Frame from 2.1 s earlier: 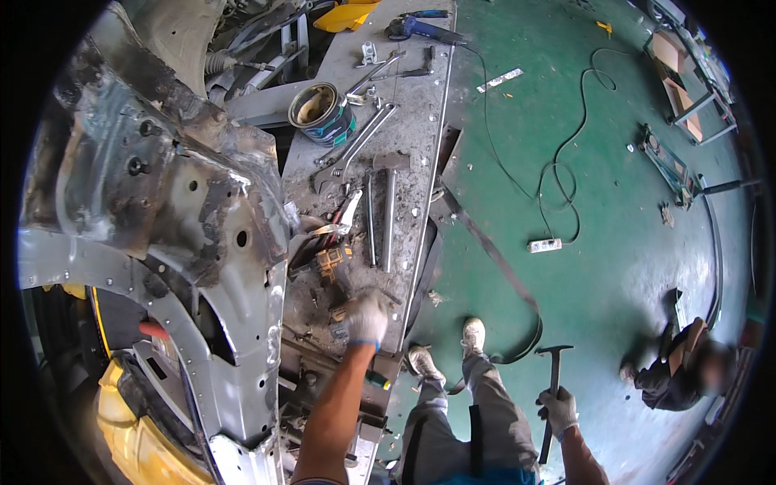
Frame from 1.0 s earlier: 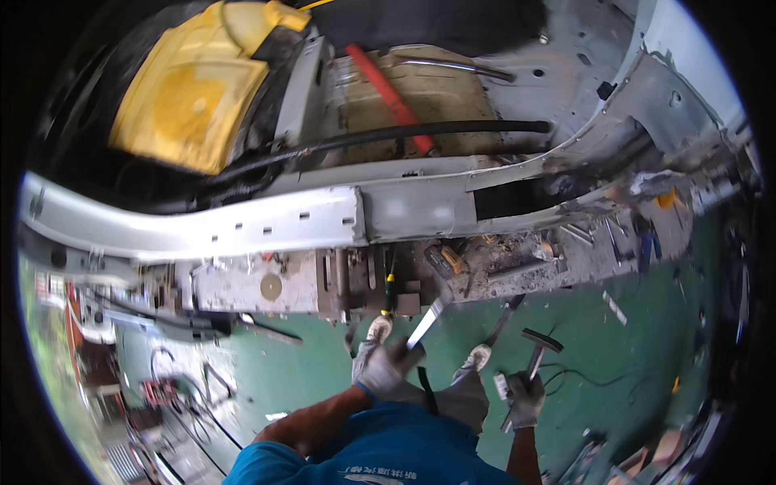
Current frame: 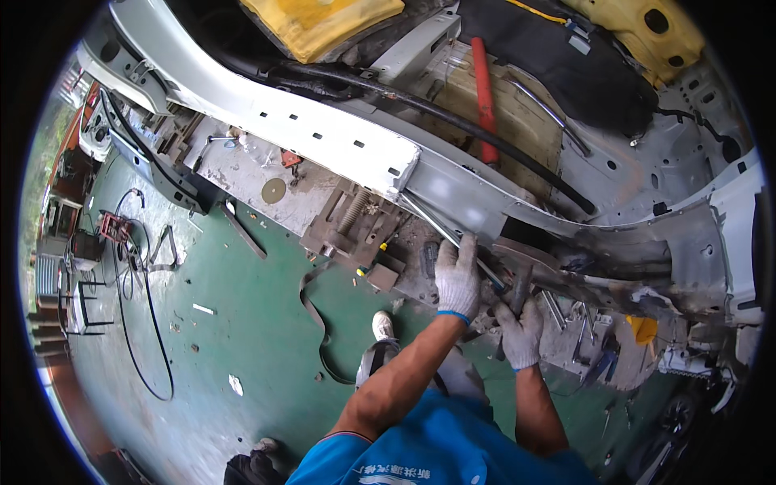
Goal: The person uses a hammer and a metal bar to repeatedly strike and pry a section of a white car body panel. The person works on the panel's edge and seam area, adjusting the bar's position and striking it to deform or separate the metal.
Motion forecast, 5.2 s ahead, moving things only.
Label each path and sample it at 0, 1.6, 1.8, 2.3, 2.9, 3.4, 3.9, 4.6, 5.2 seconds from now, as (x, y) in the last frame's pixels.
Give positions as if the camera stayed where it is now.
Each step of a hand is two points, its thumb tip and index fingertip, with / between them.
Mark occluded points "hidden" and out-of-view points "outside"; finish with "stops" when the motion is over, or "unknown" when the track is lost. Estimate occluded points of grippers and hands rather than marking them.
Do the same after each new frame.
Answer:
metal-handled hammer: (520, 291) (554, 264) (553, 265) (560, 317) (546, 339) (536, 355) (617, 363) (554, 297) (578, 283)
short flat steel chisel: (449, 236) (449, 223) (468, 250) (417, 264) hidden hidden hidden (410, 261) (410, 261)
long round steel pry bar: (552, 115) (552, 115) (552, 115) (552, 115) (553, 108) (540, 115) (483, 255) (473, 245) (499, 249)
left hand: (466, 237)/(471, 244) (471, 232)/(482, 241) (491, 276)/(496, 284) (426, 292)/(419, 294) (567, 104)/(565, 99) (560, 122)/(557, 121) (511, 260)/(517, 246) (496, 261)/(497, 254) (508, 223)/(516, 227)
right hand: (496, 304)/(501, 304) (537, 296)/(535, 290) (538, 296)/(535, 291) (548, 340)/(548, 335) (519, 364)/(523, 353) (525, 387)/(527, 385) (564, 355)/(558, 329) (531, 314)/(530, 291) (551, 296)/(549, 270)

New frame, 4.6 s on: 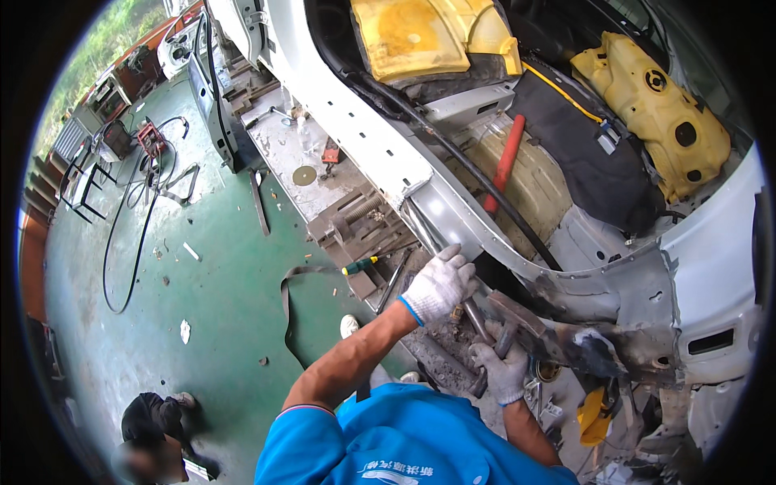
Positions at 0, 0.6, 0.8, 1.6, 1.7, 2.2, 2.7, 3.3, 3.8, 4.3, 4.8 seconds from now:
metal-handled hammer: (506, 339) (531, 332) (530, 331) (531, 326) (545, 336) (371, 106) (394, 150) (443, 215) (423, 234) (435, 219) (426, 223)
long round steel pry bar: (449, 269) (468, 275) (469, 276) (469, 274) (468, 278) (472, 274) (479, 267) (477, 270) stops
left hand: (463, 288)/(466, 282) (483, 254)/(489, 262) (485, 254)/(489, 265) (496, 269)/(498, 269) (494, 272)/(496, 271) (501, 276)/(503, 276) (504, 279)/(508, 280) (505, 283)/(507, 282) stops
right hand: (479, 347)/(485, 328) (502, 334)/(508, 314) (504, 333)/(510, 312) (508, 338)/(516, 316) (519, 343)/(526, 322) (372, 135)/(385, 129) (403, 165)/(413, 152) (446, 224)/(466, 211) (429, 242)/(448, 229) (439, 230)/(462, 220) (431, 238)/(456, 227)

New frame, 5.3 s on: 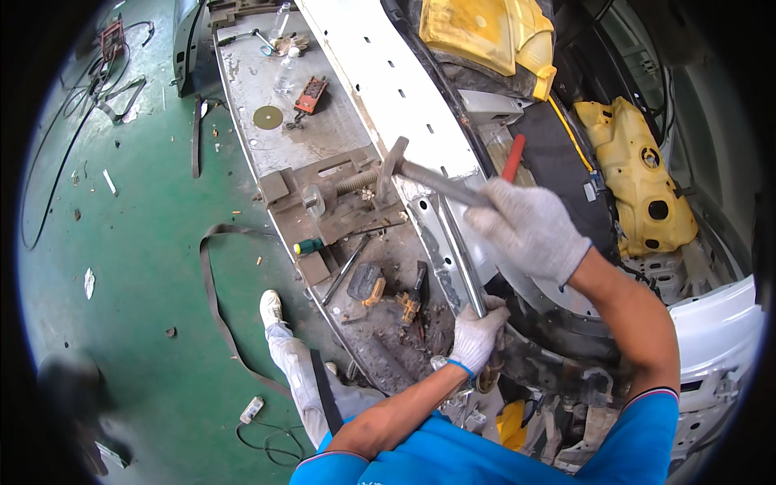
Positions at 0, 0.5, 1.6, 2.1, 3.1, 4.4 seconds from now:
metal-handled hammer: (453, 190) (428, 147) (463, 380) (528, 357) (544, 360) (528, 402)
long round steel pry bar: (472, 289) (474, 291) (434, 303) (471, 300) (479, 299) (530, 281)
left hand: (504, 310)/(502, 307) (505, 312)/(505, 307) (460, 326)/(461, 320) (500, 307)/(498, 299) (507, 297)/(505, 289) (554, 310)/(542, 285)
right hand: (473, 219)/(484, 206) (455, 189)/(466, 173) (444, 393)/(452, 370) (504, 365)/(507, 348) (510, 361)/(537, 320) (486, 384)/(525, 349)

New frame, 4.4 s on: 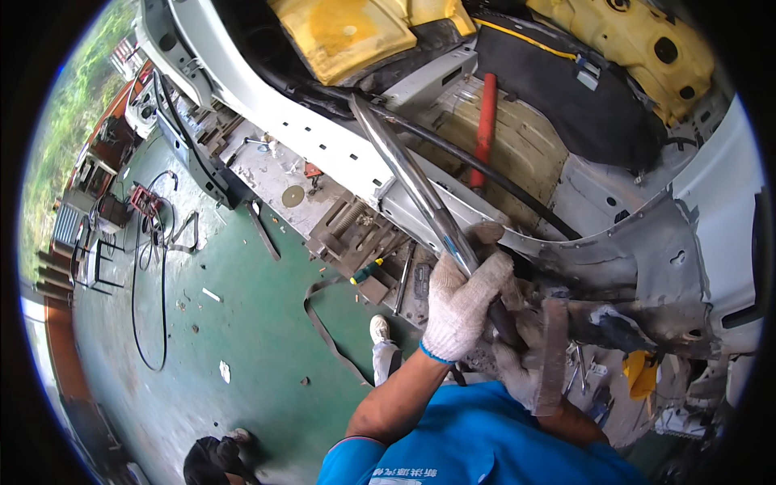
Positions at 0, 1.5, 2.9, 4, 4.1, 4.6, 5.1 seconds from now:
metal-handled hammer: (546, 361) (517, 334) (411, 239) (426, 220) (409, 232) (411, 233) (390, 229)
long round steel pry bar: (455, 242) (443, 264) (454, 260) (445, 252) (455, 258) (433, 241) (442, 250)
left hand: (493, 260)/(487, 236) (456, 246)/(460, 248) (455, 263)/(463, 264) (461, 264)/(471, 263) (459, 265)/(469, 262) (458, 256)/(467, 251) (463, 240)/(469, 240)
right hand: (494, 350)/(518, 304) (494, 336)/(498, 307) (410, 248)/(400, 265) (409, 252)/(400, 270) (400, 256)/(394, 270) (408, 252)/(402, 274) (411, 257)/(425, 232)

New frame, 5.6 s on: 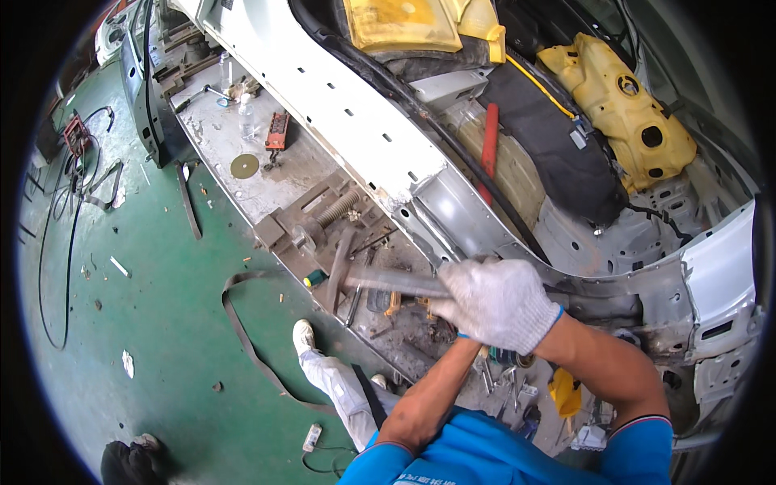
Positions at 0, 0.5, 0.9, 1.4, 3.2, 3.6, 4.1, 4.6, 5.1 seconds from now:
metal-handled hammer: (406, 283) (447, 252) (470, 260) (506, 311) (523, 314) (528, 318) (512, 340) (524, 315) (436, 267)
long round steel pry bar: (451, 251) (446, 244) (460, 266) (455, 266) (459, 267) (461, 276) (451, 283) (459, 272) (449, 254)
left hand: (484, 266)/(484, 265) (485, 269)/(483, 266) (485, 260)/(483, 260) (474, 257)/(470, 255) (485, 259)/(492, 257) (489, 274)/(499, 268) (484, 285)/(486, 284) (488, 273)/(502, 267) (476, 270)/(487, 266)
right hand: (440, 294)/(465, 277) (456, 275)/(484, 266) (486, 289)/(499, 272) (511, 342)/(517, 312) (501, 339)/(503, 329) (503, 343)/(505, 330) (485, 362)/(487, 348) (503, 341)/(505, 329) (457, 299)/(465, 268)

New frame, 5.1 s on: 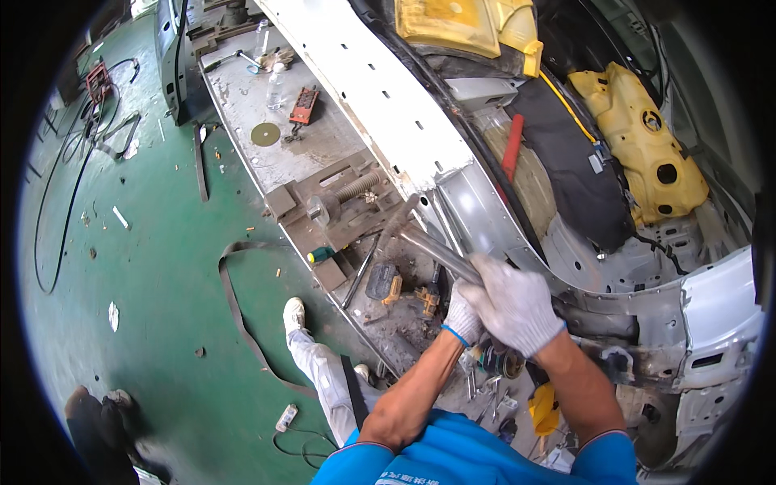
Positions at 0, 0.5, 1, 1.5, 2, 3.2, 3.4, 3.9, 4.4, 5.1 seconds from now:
metal-handled hammer: (449, 257) (446, 239) (439, 244) (444, 250) (464, 259) (511, 313) (534, 277) (520, 291) stops
long round steel pry bar: (458, 250) (453, 232) (451, 230) (451, 238) (457, 243) (469, 271) (471, 275) (454, 281) (461, 278) (460, 276)
left hand: (482, 270)/(494, 268) (483, 267)/(489, 273) (484, 268)/(493, 273) (483, 272)/(490, 274) (484, 270)/(495, 268) (488, 265)/(488, 266) (494, 271)/(494, 279) (477, 276)/(477, 286) (485, 276)/(484, 288) (484, 270)/(485, 281)
right hand: (465, 291)/(477, 263) (456, 266)/(475, 254) (454, 267)/(475, 257) (465, 276)/(481, 260) (482, 292)/(492, 271) (516, 286)/(509, 289) (534, 305)/(522, 306) (521, 318)/(511, 320) (515, 316)/(506, 317) (515, 316)/(506, 317)

